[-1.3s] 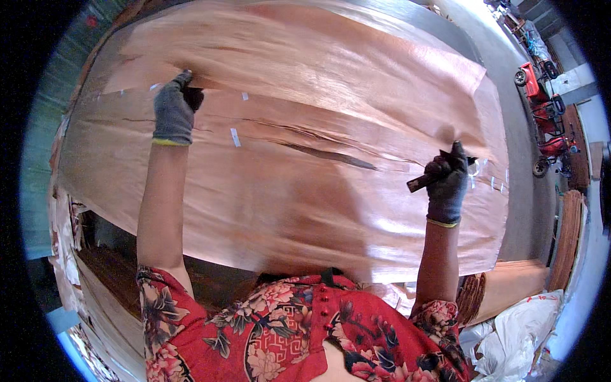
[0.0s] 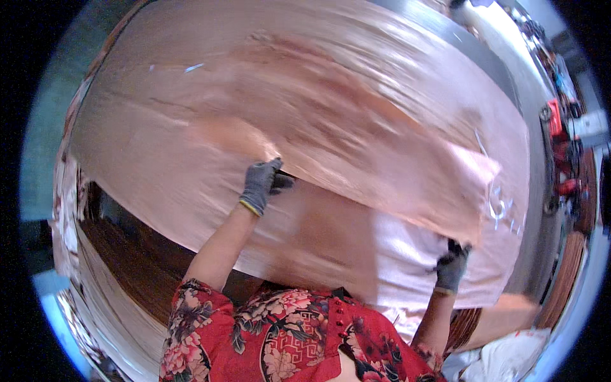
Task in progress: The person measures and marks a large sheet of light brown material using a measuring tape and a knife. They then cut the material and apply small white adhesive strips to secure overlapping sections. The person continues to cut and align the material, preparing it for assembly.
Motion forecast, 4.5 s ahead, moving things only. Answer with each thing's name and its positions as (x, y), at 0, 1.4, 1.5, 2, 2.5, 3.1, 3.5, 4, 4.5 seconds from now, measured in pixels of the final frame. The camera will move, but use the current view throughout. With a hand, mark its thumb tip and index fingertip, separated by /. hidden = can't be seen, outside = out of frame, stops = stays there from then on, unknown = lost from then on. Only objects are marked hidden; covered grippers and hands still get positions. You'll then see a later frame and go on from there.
black utility knife: (449, 255) (258, 96) (258, 97) (290, 163) (314, 183) (349, 205) (419, 225) (490, 224) (354, 125)
light brown veneer patch sheet: (353, 138) (345, 164) stops
left hand: (280, 157)/(287, 168) (254, 101)/(243, 81) (255, 101)/(243, 81) (247, 102)/(238, 79) (285, 125)/(264, 95) (306, 140)/(292, 108) (299, 141)/(291, 108) (309, 147)/(298, 110) (333, 143)/(307, 110)
right hand: (459, 245)/(455, 240) (257, 102)/(264, 104) (258, 103)/(265, 106) (293, 173)/(300, 170) (328, 191)/(329, 188) (358, 210)/(357, 206) (426, 227)/(425, 227) (486, 225)/(485, 219) (337, 105)/(341, 102)

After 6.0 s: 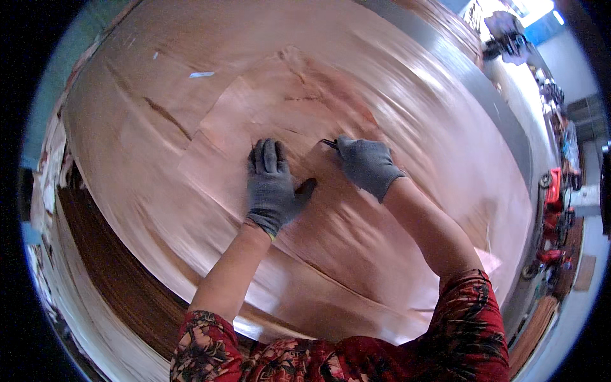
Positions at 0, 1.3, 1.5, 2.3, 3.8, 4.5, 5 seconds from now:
black utility knife: (332, 144) (436, 233) (447, 253) (437, 315) (418, 269) stops
long curved veneer offcut: hidden hidden hidden hidden (470, 232) outside hidden
small angular veneer scrap: hidden hidden hidden hidden (252, 135) (279, 319) (297, 320)
left hand: (311, 180)/(278, 143) (303, 173)/(299, 140) (302, 170)/(297, 138) (305, 163)/(299, 133) (329, 185)/(315, 166) (294, 212)/(287, 180) (216, 312)/(209, 289)
right hand: (343, 153)/(349, 152) (437, 239)/(437, 236) (449, 260)/(447, 256) (437, 327)/(439, 321) (522, 367)/(527, 361) outside (433, 351)/(440, 349)

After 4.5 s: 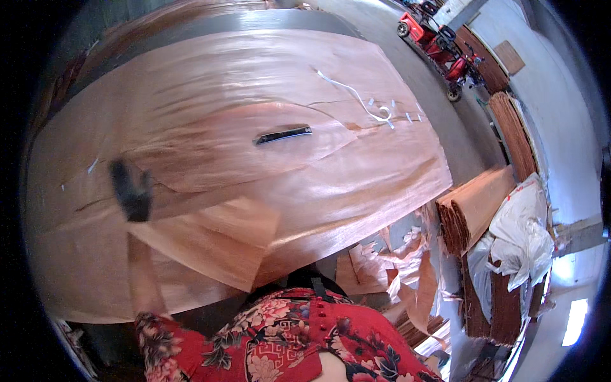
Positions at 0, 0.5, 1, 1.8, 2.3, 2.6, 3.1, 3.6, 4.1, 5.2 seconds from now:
small angular veneer scrap: (220, 239) (224, 225) stops
curled white tape strip: (358, 95) (358, 95) (340, 82) (358, 97) (403, 89) (388, 92) (432, 109) (476, 163) (449, 165) (394, 195)
left hand: (170, 166)/(150, 150) (200, 291)/(181, 275) (268, 324)/(248, 317) (324, 186)/(323, 170) (341, 150)/(340, 119) (359, 109)/(359, 80) (341, 123)/(334, 104) (344, 118)/(327, 98) (433, 152)/(434, 156) (379, 166)/(371, 169)
right hand: (438, 329)/(436, 331) (403, 184)/(406, 177) (330, 77)/(336, 76) (336, 76)/(332, 79) (398, 94)/(393, 94) (381, 98)/(375, 98) (436, 110)/(436, 110) (494, 163)/(495, 157) (440, 178)/(433, 180) (395, 286)/(384, 256)

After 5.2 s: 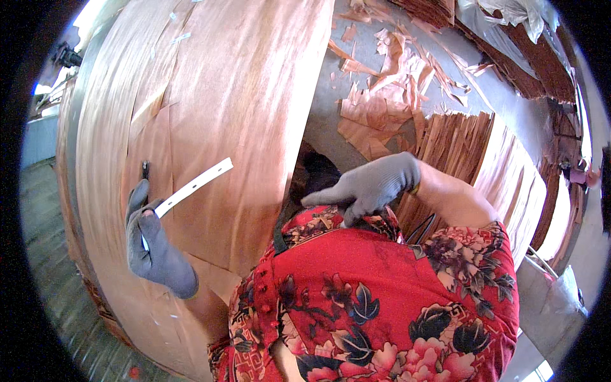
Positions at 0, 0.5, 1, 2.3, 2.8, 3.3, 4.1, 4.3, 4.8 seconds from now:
curled white tape strip: (188, 189) (199, 187) (208, 189) (175, 115) (189, 92) (128, 148) stops
left hand: (143, 207)/(153, 201) (164, 200)/(169, 197) (217, 176)/(216, 176) (179, 114)/(160, 108) (187, 111)/(156, 108) (143, 163)/(123, 160) (140, 157)/(126, 147) (122, 183)/(96, 199) (245, 217)/(203, 208)
right hand: (341, 226)/(296, 200) (335, 193)/(302, 140) (223, 183)/(224, 180) (186, 118)/(196, 126) (184, 94)/(198, 96) (126, 145)/(136, 150) (145, 125)/(152, 111) (128, 150)/(113, 135) (131, 117)/(121, 96)

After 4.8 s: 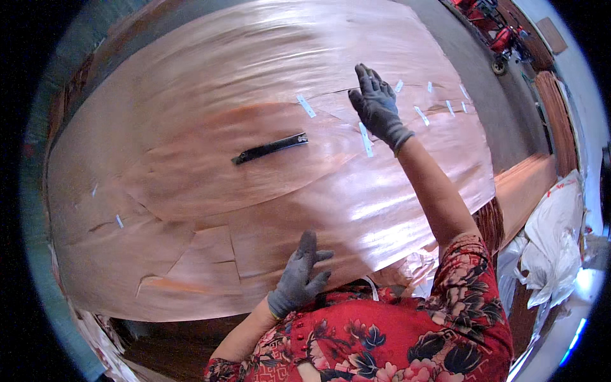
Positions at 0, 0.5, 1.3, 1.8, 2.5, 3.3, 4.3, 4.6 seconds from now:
small angular veneer scrap: (202, 265) (202, 265) (202, 265) (202, 265) (204, 257) (193, 251) stops
long white perforated tape strip: (372, 286) (372, 286) (339, 315) (373, 296) (394, 191) (209, 198) (164, 198) (161, 199)
left hand: (326, 272)/(312, 233) (313, 309)/(319, 276) (305, 334)/(327, 312) (288, 328)/(295, 300) (188, 272)/(179, 256) (153, 232)/(130, 215) (164, 223)/(139, 205) (149, 202)/(125, 187)
right hand: (346, 94)/(358, 68) (404, 168)/(389, 155) (338, 296)/(351, 293) (403, 256)/(393, 252) (382, 204)/(376, 207) (162, 155)/(169, 159) (163, 197)/(172, 183) (164, 194)/(175, 181)

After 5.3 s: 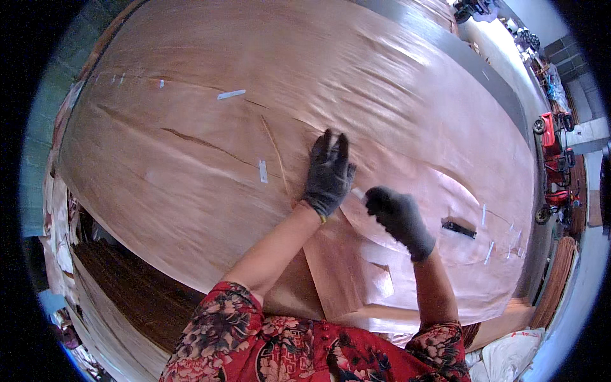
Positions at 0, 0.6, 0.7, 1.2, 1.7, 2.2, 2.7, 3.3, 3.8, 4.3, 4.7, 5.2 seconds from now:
long white perforated tape strip: (360, 195) (310, 144) (309, 144) (311, 138) (368, 167) (418, 196) (417, 163) (418, 178) (448, 188) (443, 191) (438, 224) (428, 267)
left hand: (351, 164)/(341, 132) (320, 148)/(289, 113) (319, 146)/(289, 114) (297, 137)/(284, 108) (328, 103)/(314, 71) (364, 128)/(367, 101) (405, 164)/(426, 144) (435, 150)/(446, 121) (438, 148)/(447, 120) (453, 166)/(464, 132) (461, 173)/(477, 151) (435, 234)/(463, 214)
right hand: (377, 207)/(369, 203) (315, 137)/(322, 132) (313, 138)/(321, 131) (322, 133)/(340, 122) (326, 125)/(329, 122) (422, 160)/(422, 159) (416, 164)/(425, 177) (423, 177)/(421, 185) (450, 187)/(443, 196) (449, 190)/(444, 196) (437, 196)/(436, 197) (433, 263)/(431, 267)

